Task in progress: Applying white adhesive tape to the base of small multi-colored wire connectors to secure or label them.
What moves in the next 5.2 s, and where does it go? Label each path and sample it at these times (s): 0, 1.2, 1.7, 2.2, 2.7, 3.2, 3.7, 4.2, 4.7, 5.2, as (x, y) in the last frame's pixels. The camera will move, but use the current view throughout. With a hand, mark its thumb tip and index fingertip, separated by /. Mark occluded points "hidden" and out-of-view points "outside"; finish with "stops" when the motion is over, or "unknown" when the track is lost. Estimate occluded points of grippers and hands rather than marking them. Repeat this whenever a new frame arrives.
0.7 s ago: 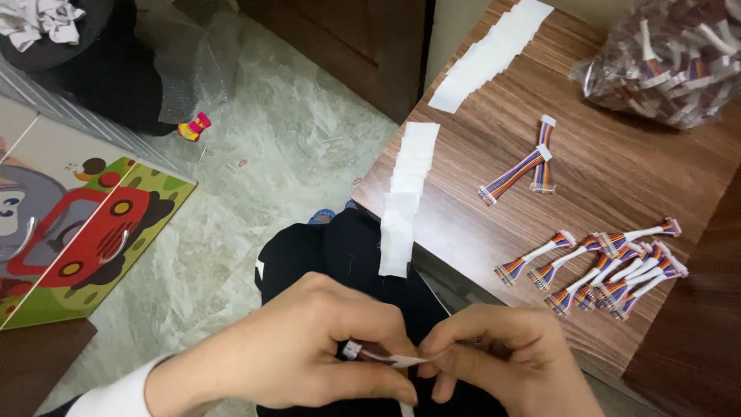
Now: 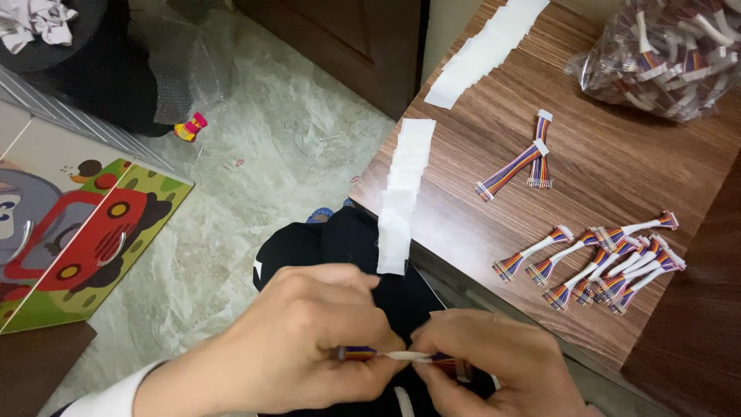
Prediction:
multi-colored wire connector with white tape: (403, 356) (411, 348) (414, 353) (415, 351) (419, 374) (413, 396) (411, 399) (404, 342) (408, 314) (397, 314)
left hand: (391, 362)/(380, 365) (395, 368)/(397, 356) (404, 353)/(395, 346) (409, 357)/(404, 338) (401, 376)/(404, 373) (397, 390)/(407, 373) (387, 391)/(384, 392) (417, 350)/(431, 322) (400, 284)/(417, 304) (387, 282)/(404, 309)
right hand: (430, 378)/(425, 361) (434, 356)/(419, 352) (426, 356)/(420, 360) (431, 364)/(422, 358) (434, 384)/(437, 387) (445, 384)/(443, 391) (425, 382)/(424, 393) (429, 367)/(435, 337) (421, 339)/(420, 327) (410, 338)/(389, 331)

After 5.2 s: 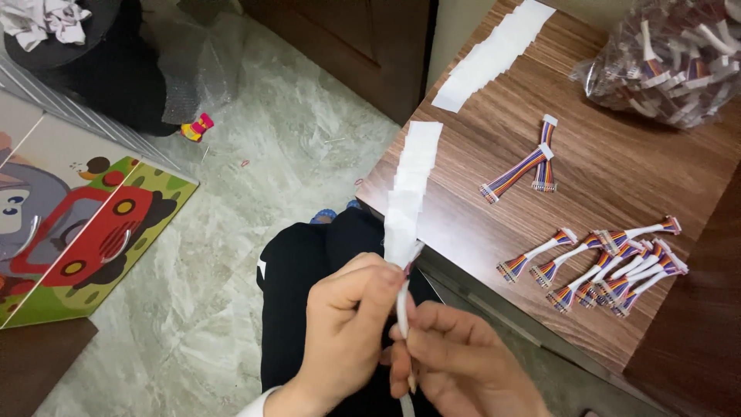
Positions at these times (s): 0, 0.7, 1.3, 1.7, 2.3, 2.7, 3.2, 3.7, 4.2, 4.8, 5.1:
multi-colored wire connector with white tape: (403, 313) (420, 301) (412, 295) (403, 311) (415, 316) (421, 314) (419, 298) (517, 261) (556, 229) (541, 215) (541, 215)
multi-colored wire connector with white tape: (567, 256) (567, 256) (567, 256) (567, 256) (567, 256) (567, 256) (567, 256) (567, 256) (567, 256) (561, 244) (541, 259)
left hand: (394, 281)/(411, 307) (412, 309)/(437, 316) (421, 306)/(431, 314) (388, 258)/(422, 304) (407, 276)/(438, 305) (412, 291)/(445, 301) (399, 255)/(419, 234) (513, 268)/(519, 246) (541, 234)/(532, 224) (539, 261)/(537, 263) (525, 261)/(528, 269)
right hand: (416, 337)/(394, 330) (426, 333)/(408, 327) (418, 341)/(405, 344) (409, 350)/(394, 342) (419, 322)/(399, 314) (424, 318)/(408, 332) (423, 325)/(401, 322) (494, 294)/(475, 284) (511, 302)/(494, 280) (586, 293)/(568, 267) (583, 248)/(555, 238)

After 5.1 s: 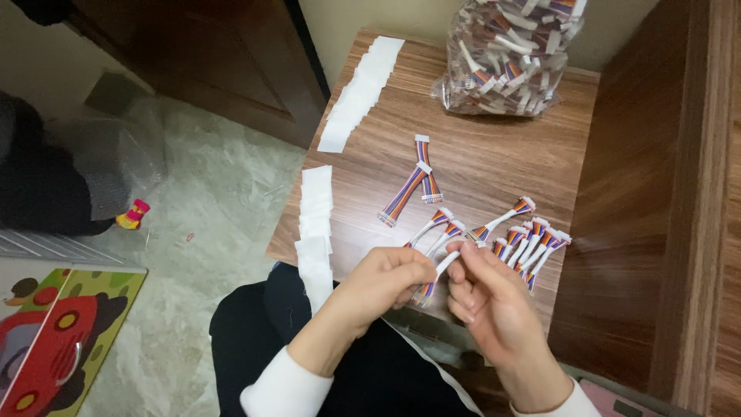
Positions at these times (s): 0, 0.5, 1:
multi-colored wire connector with white tape: (445, 265) (432, 282) (420, 291)
left hand: (427, 272)/(433, 278) (417, 304)/(429, 274) (412, 305)/(418, 281)
right hand: (473, 248)/(451, 243) (463, 287)/(454, 267) (453, 293)/(441, 283)

